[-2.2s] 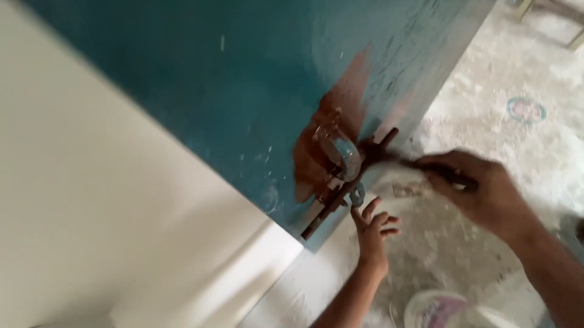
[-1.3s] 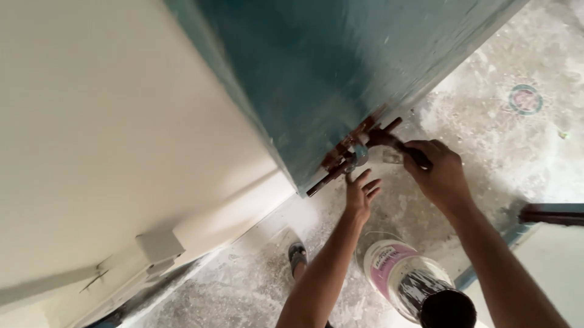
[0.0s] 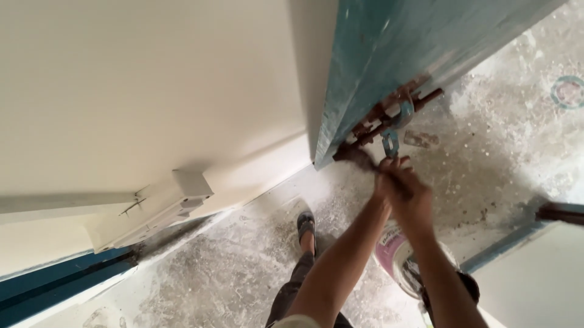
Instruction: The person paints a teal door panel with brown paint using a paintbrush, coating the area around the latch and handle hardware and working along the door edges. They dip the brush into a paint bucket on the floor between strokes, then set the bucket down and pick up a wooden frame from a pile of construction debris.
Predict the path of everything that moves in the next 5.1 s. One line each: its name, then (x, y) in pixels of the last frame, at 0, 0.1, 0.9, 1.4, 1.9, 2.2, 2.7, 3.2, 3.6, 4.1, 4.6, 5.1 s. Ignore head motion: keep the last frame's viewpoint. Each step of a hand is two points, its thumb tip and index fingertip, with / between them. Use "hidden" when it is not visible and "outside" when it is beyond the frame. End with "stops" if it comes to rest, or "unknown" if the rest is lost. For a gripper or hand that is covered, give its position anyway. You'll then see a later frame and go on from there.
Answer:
paintbrush with brown paint: (376, 169) (380, 166) (372, 159) (376, 167) (409, 184) (361, 195) (442, 182) (411, 155) (412, 161) (413, 160) (404, 165) (491, 196)
metal door bolt with slotted hasp: (390, 137) (389, 136) (388, 132) (386, 131) (396, 139) (398, 140) (394, 136) (394, 131) (397, 137) (393, 136) (397, 144) (411, 136)
left hand: (394, 160)/(397, 161) (383, 160)/(396, 154) (373, 137)/(374, 128) (377, 139)/(383, 131) (414, 178)/(417, 168) (412, 181)/(418, 160) (424, 165)/(427, 164) (410, 168)/(429, 167) (407, 166)/(418, 163) (409, 166)/(409, 161) (396, 167)/(410, 168) (429, 168)/(423, 151)
right hand: (381, 187)/(382, 172) (388, 175)/(391, 165) (376, 174)/(374, 165) (376, 182)/(379, 173) (413, 201)/(418, 188) (368, 203)/(370, 189) (456, 193)/(461, 178) (414, 164)/(420, 153) (421, 171)/(419, 164) (417, 167)/(418, 154) (409, 180)/(414, 167) (510, 216)/(504, 208)

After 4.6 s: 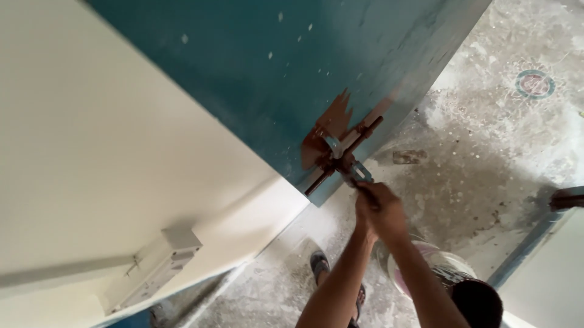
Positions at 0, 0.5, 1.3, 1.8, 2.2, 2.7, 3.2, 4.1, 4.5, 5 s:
paintbrush with brown paint: (356, 184) (445, 193) (384, 203) (390, 211) (392, 212) (391, 210) (379, 176) (368, 165) (375, 156) (380, 161)
metal door bolt with slotted hasp: (356, 167) (353, 160) (341, 148) (343, 144) (339, 142) (347, 143) stops
left hand: (363, 186)/(376, 184) (379, 182)/(375, 167) (366, 156)/(352, 147) (380, 159)/(355, 144) (377, 155)/(352, 143) (392, 169)/(379, 156) (310, 275)/(306, 259) (256, 291)/(254, 282) (245, 291)/(241, 285) (253, 320)/(247, 315)
right hand: (363, 195)/(364, 183) (465, 208)/(460, 202) (391, 213)/(391, 205) (396, 218)/(394, 211) (401, 221)/(400, 214) (398, 217)/(399, 209) (378, 192)/(383, 181) (391, 174)/(383, 168) stops

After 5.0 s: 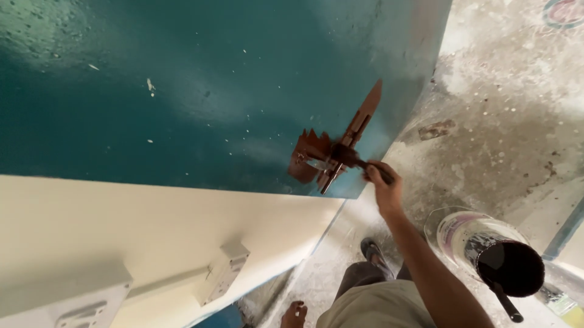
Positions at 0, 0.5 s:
paintbrush with brown paint: (360, 163) (356, 176)
left hand: (306, 304)/(302, 301) (319, 325)/(313, 320)
right hand: (371, 170)/(368, 166) (365, 182)/(365, 175)

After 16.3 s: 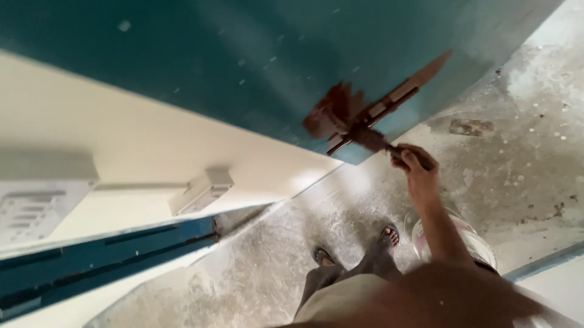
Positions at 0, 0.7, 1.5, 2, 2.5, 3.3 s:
paintbrush with brown paint: (387, 148) (361, 183) (309, 162) (309, 164) (305, 175) (484, 324)
right hand: (406, 151)/(400, 145) (364, 199)/(370, 192) (295, 166)/(305, 159) (294, 174)/(303, 167) (295, 189)/(299, 181) outside

